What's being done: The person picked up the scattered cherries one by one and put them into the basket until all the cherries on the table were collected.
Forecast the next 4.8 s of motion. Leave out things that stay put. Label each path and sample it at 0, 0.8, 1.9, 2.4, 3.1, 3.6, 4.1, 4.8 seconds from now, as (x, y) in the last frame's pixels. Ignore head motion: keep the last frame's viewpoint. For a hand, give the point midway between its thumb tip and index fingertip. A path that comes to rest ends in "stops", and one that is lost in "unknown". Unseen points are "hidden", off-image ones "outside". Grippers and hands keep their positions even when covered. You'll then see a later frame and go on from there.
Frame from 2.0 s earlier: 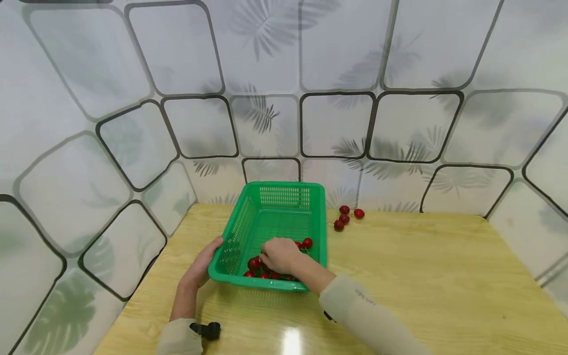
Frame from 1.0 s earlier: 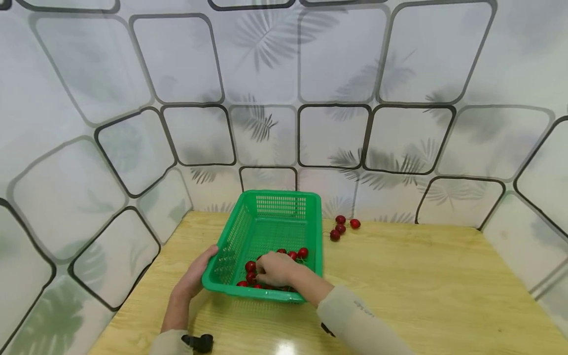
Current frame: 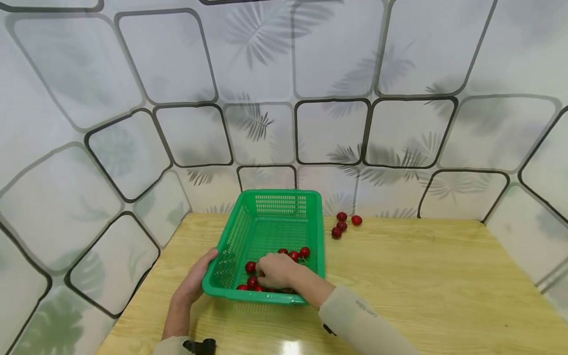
dark red cherry: (336, 233) (336, 233) hidden hidden hidden hidden hidden (330, 205)
right hand: (263, 280) (258, 267) (327, 218) (325, 228) (325, 228) (329, 229) (340, 216) (337, 194)

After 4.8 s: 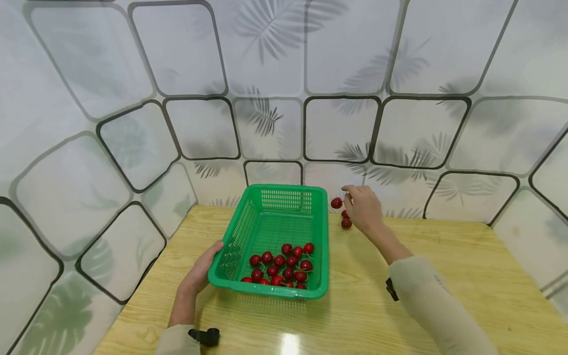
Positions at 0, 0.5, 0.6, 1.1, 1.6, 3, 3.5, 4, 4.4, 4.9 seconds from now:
dark red cherry: (336, 203) (301, 222) (295, 227) (274, 242) (272, 249) stops
right hand: (344, 192) (309, 209) (302, 214) (280, 229) (280, 240) (285, 247) (285, 246) (282, 237) (284, 220) (330, 201)

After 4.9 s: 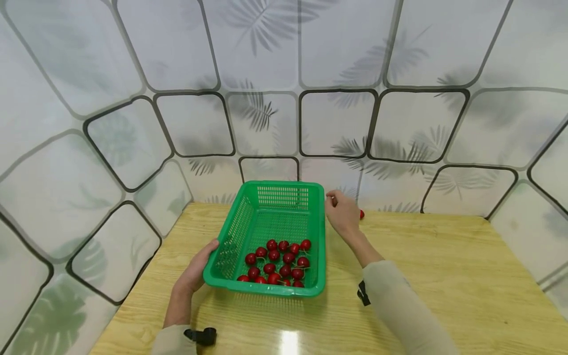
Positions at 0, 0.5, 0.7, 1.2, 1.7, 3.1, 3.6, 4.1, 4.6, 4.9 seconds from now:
dark red cherry: (343, 210) (343, 210) (343, 210) (343, 210) (343, 210) (336, 215) (342, 203) (318, 194) (289, 211) (286, 220)
right hand: (326, 197) (342, 216) (338, 219) (333, 220) (331, 222) (341, 219) (346, 209) (324, 203) (296, 219) (294, 226)

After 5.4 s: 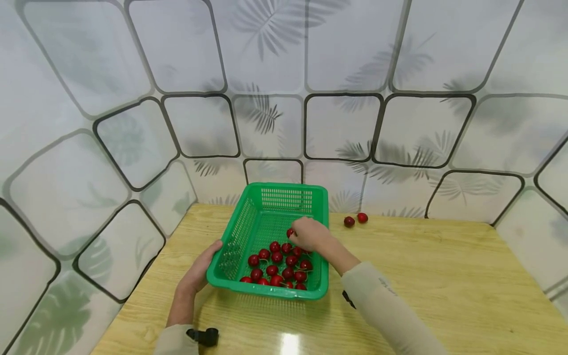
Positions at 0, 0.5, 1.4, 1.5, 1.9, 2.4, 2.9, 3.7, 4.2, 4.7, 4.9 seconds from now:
right hand: (297, 237) (301, 242) (300, 244) (299, 242) (298, 241) (296, 238) (296, 237) (296, 234) (295, 213) (345, 208) (357, 216)

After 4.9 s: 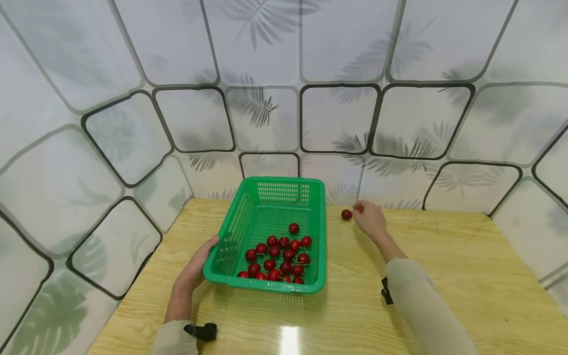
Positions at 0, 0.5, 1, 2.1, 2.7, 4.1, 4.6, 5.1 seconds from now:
bright red cherry: (359, 210) (359, 210) (365, 210) (364, 216) (359, 216) (296, 209) (292, 229) (296, 234)
right hand: (354, 209) (354, 212) (355, 218) (364, 228) (367, 223) (306, 208) (307, 223) (306, 225)

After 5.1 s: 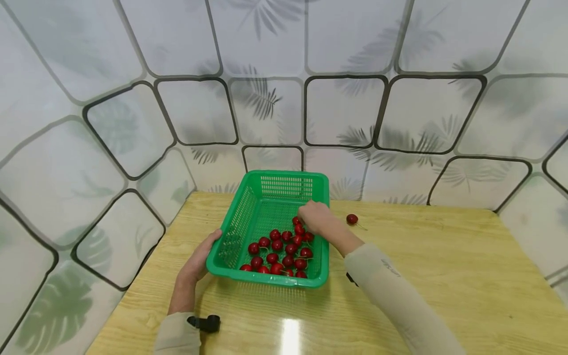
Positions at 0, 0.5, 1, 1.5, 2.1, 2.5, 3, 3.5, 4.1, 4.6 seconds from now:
dark red cherry: (352, 219) (352, 219) (352, 219) (352, 219) (352, 219) (351, 220) (352, 218) (341, 196) (302, 190) (296, 201)
right hand: (310, 220) (310, 221) (315, 198) (363, 209) (362, 226) (361, 228) (364, 229) (348, 207) (316, 199) (305, 209)

